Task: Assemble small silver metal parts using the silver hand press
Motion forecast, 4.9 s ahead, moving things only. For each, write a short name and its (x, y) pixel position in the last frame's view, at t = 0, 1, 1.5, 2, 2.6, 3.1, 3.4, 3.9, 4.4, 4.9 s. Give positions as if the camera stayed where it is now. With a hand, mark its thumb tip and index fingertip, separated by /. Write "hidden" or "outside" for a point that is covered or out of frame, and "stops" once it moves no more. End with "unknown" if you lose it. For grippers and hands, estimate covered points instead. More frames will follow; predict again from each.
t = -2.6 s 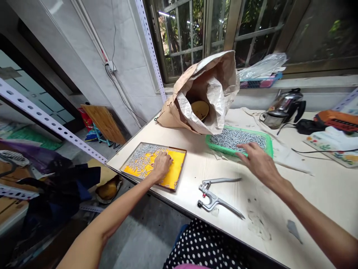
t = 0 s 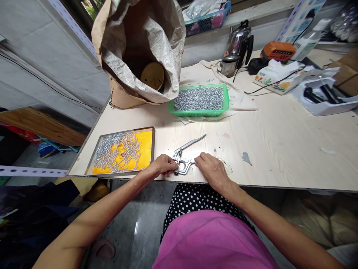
silver hand press pliers: (186, 158) (186, 159) (186, 159) (197, 155) (198, 154) (187, 156) (186, 158) stops
small silver metal pin: (177, 167) (177, 168) (177, 168) hidden hidden hidden hidden hidden (173, 103) hidden
left hand: (179, 167)/(175, 170) (178, 168)/(175, 172) (179, 167)/(175, 172) (196, 165)/(196, 152) (200, 158)/(197, 159) (207, 172)/(207, 158) (213, 180)/(211, 163) (179, 179)/(181, 177) (148, 153)/(150, 155) (146, 150)/(148, 153)
right hand: (199, 162)/(198, 164) (202, 168)/(195, 139) (202, 164)/(196, 145) (203, 163)/(194, 144) (201, 158)/(203, 157) (203, 148)/(202, 145) (197, 140)/(196, 139) (173, 165)/(175, 165) (177, 106)/(177, 107) (188, 157)/(187, 155)

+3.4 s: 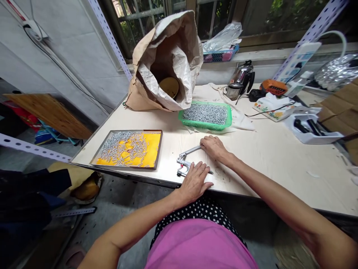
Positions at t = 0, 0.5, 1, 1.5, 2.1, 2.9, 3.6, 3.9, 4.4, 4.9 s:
silver hand press pliers: (189, 162) (189, 161) (189, 162) (187, 162) (188, 162) (189, 163) (188, 164) (188, 163) (188, 164) (196, 163)
left hand: (212, 184)/(212, 169) (183, 176)/(184, 176) (154, 151)/(155, 154) (153, 149)/(154, 152) (179, 165)/(178, 168) (182, 169)/(179, 172) (183, 172)/(180, 174) (183, 172)/(180, 174) (182, 171)/(180, 174) (197, 169)/(198, 156)
right hand: (200, 147)/(200, 146) (176, 167)/(178, 167) (189, 114)/(189, 115) (192, 159)/(191, 158) (200, 166)/(199, 168) (201, 166)/(199, 169) (202, 167)/(199, 170) (198, 170)/(197, 155) (199, 171)/(196, 152) (198, 169)/(199, 158)

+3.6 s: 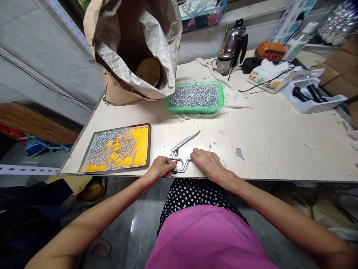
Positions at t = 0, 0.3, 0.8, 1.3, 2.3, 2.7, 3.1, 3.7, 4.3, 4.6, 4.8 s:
silver hand press pliers: (182, 156) (182, 155) (182, 156) (190, 154) (191, 148) (184, 155) (184, 155) (185, 156) (182, 157) stops
small silver metal pin: (175, 165) (175, 165) (174, 167) hidden hidden hidden hidden (182, 95) hidden hidden hidden
small silver metal pin: hidden hidden hidden hidden hidden hidden hidden hidden hidden (162, 158) (171, 165)
left hand: (177, 166)/(174, 169) (177, 166)/(174, 169) (176, 165)/(174, 169) (191, 161)/(191, 147) (194, 155)/(191, 147) (211, 174)/(204, 157) (191, 185)/(193, 179) (145, 141)/(146, 145) (140, 142)/(143, 143) (160, 158)/(160, 159) (173, 164)/(170, 168)
right hand: (196, 159)/(193, 161) (192, 162)/(189, 147) (194, 162)/(189, 142) (193, 160)/(192, 149) (198, 155)/(195, 145) (195, 137)/(194, 135) (174, 165)/(174, 165) (181, 99)/(181, 96) (190, 159)/(188, 160) (193, 159)/(189, 159) (193, 159)/(191, 160)

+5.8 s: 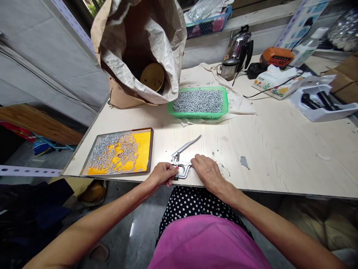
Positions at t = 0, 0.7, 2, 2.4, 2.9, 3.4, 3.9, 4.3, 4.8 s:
silver hand press pliers: (184, 162) (184, 162) (188, 164) (196, 161) (198, 163) (183, 161) (181, 160) (179, 167) (180, 163)
small silver metal pin: (177, 173) (177, 173) hidden hidden hidden hidden hidden (171, 118) hidden
left hand: (179, 171)/(176, 174) (181, 173)/(176, 176) (187, 174)/(185, 164) (196, 169)/(196, 155) (197, 167)/(195, 162) (212, 184)/(208, 168) (158, 176)/(159, 175) (137, 148)/(136, 150) (140, 146)/(143, 146)
right hand: (198, 164)/(195, 167) (198, 166)/(194, 168) (198, 169)/(197, 158) (203, 171)/(201, 157) (202, 166)/(203, 161) (197, 143)/(197, 143) (171, 170)/(174, 170) (173, 121)/(171, 120) (187, 166)/(188, 165)

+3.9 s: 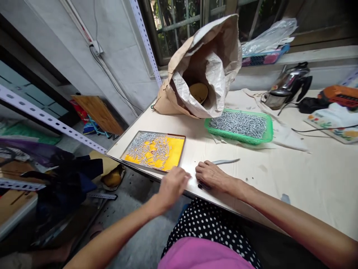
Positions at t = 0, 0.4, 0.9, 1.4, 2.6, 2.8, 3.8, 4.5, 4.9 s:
silver hand press pliers: (211, 173) (213, 177) (213, 175) (216, 175) (213, 176) (212, 176) (224, 177) (214, 176) (209, 180)
small silver metal pin: hidden hidden (175, 146) (202, 179) (203, 183) (203, 185) hidden hidden (205, 151)
left hand: (190, 180)/(190, 180) (171, 149)/(169, 151) (175, 148)/(176, 149) (204, 179)/(200, 181) (210, 185)/(199, 187) (205, 183)/(198, 188) (223, 181)/(222, 173) (223, 218)/(225, 213) (167, 159)/(166, 159)
right hand: (198, 179)/(200, 181) (219, 134)/(215, 133) (218, 181)/(218, 181) (227, 183)/(222, 187) (223, 186)/(221, 161) (223, 184)/(224, 168) (228, 181)/(229, 173) (201, 185)/(202, 185) (207, 151)/(205, 152)

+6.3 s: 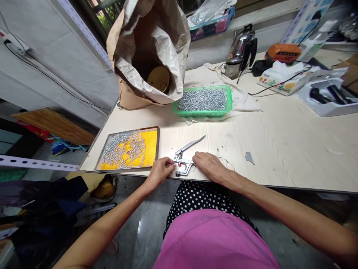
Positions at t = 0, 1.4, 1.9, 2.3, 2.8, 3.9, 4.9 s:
silver hand press pliers: (187, 159) (186, 160) (196, 158) (197, 158) (190, 157) (187, 162) (188, 159)
left hand: (175, 165)/(174, 167) (186, 171)/(176, 174) (197, 166)/(197, 153) (198, 160)/(197, 155) (207, 172)/(206, 159) (141, 157)/(142, 158) (183, 167)/(178, 171)
right hand: (197, 162)/(196, 165) (199, 164)/(194, 147) (202, 165)/(194, 146) (202, 158)/(203, 156) (206, 147)/(204, 144) (194, 108)/(194, 107) (199, 162)/(198, 164)

